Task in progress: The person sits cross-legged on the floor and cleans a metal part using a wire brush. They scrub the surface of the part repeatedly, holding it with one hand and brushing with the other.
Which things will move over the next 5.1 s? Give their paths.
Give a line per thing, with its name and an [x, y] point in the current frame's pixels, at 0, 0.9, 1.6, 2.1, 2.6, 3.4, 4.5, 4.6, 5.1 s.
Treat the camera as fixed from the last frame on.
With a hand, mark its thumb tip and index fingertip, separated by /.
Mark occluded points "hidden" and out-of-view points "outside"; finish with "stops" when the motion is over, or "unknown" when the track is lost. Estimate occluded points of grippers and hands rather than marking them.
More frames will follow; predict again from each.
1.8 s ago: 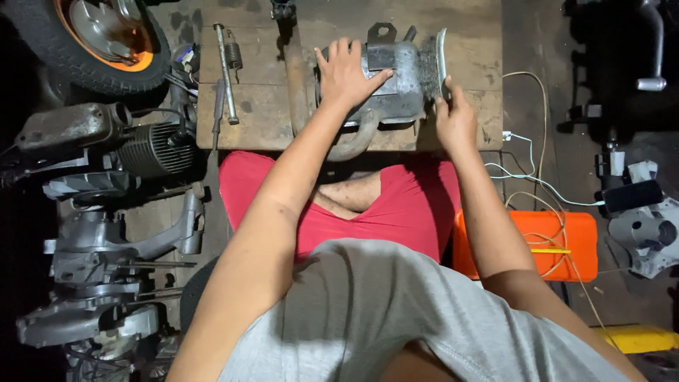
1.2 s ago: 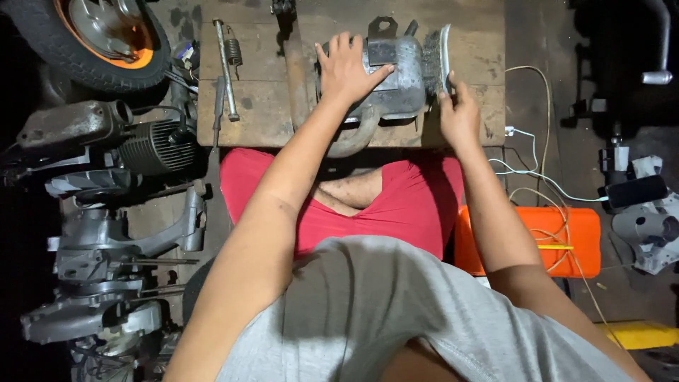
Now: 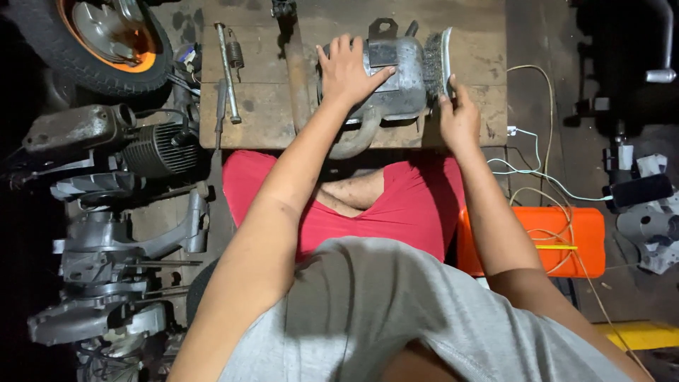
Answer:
wire brush with white handle: [442, 70] [445, 91] [445, 91] [444, 91] [441, 65] [440, 98] [442, 94] [439, 75] [441, 83]
right hand: [443, 100]/[453, 81] [445, 118]/[453, 99] [444, 119]/[452, 99] [443, 118]/[452, 99] [446, 99]/[451, 80] [445, 124]/[452, 104] [446, 122]/[452, 102] [444, 105]/[451, 83] [445, 112]/[451, 90]

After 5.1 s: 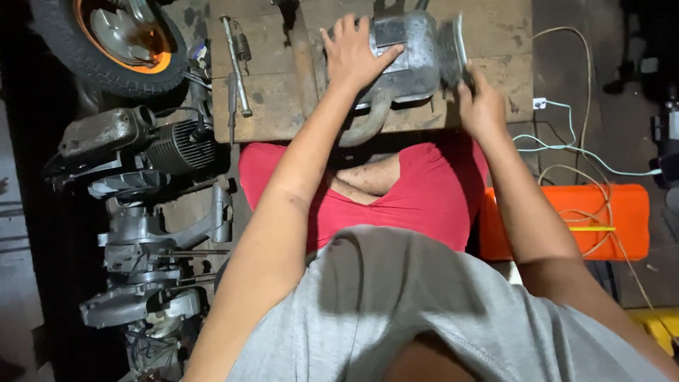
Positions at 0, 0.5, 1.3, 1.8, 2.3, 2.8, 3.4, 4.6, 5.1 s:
wire brush with white handle: [457, 56] [458, 63] [456, 56] [456, 71] [456, 62] [455, 65] [456, 69] [452, 41] [456, 43]
right hand: [463, 88]/[469, 63] [464, 93]/[470, 69] [464, 89]/[469, 64] [462, 102]/[468, 76] [463, 93]/[469, 69] [463, 95]/[469, 71] [464, 99]/[470, 77] [460, 74]/[465, 49] [461, 77]/[466, 55]

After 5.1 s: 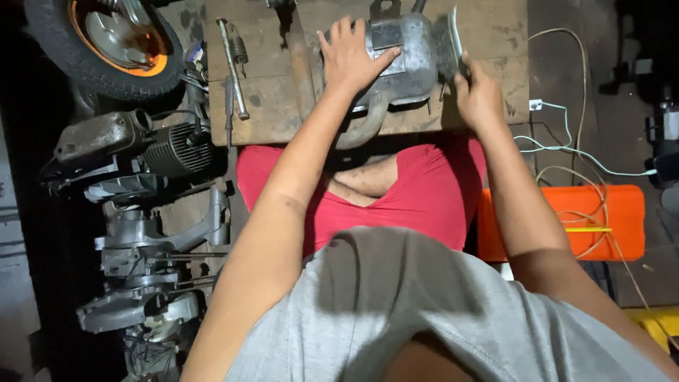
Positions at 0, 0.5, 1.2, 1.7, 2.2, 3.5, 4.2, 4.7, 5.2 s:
wire brush with white handle: [454, 48] [453, 62] [447, 48] [438, 45] [436, 42] [429, 69] [434, 43] [428, 45] [428, 48]
right hand: [460, 81]/[465, 59] [459, 94]/[465, 70] [452, 86]/[458, 63] [442, 86]/[449, 59] [440, 85]/[448, 57] [435, 110]/[443, 80] [437, 88]/[444, 58] [433, 88]/[440, 59] [434, 91]/[440, 62]

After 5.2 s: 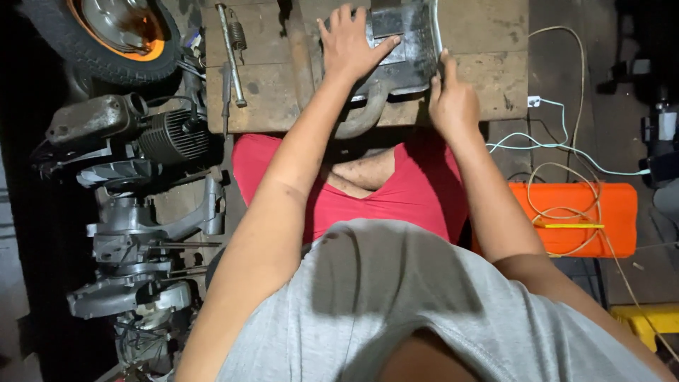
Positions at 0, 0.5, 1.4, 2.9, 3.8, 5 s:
wire brush with white handle: [434, 38] [438, 45] [452, 36] [454, 61] [454, 59] [455, 51]
right hand: [438, 82]/[446, 53] [441, 84]/[448, 57] [458, 70]/[464, 45] [457, 91]/[464, 66] [458, 91]/[465, 66] [460, 85]/[466, 58]

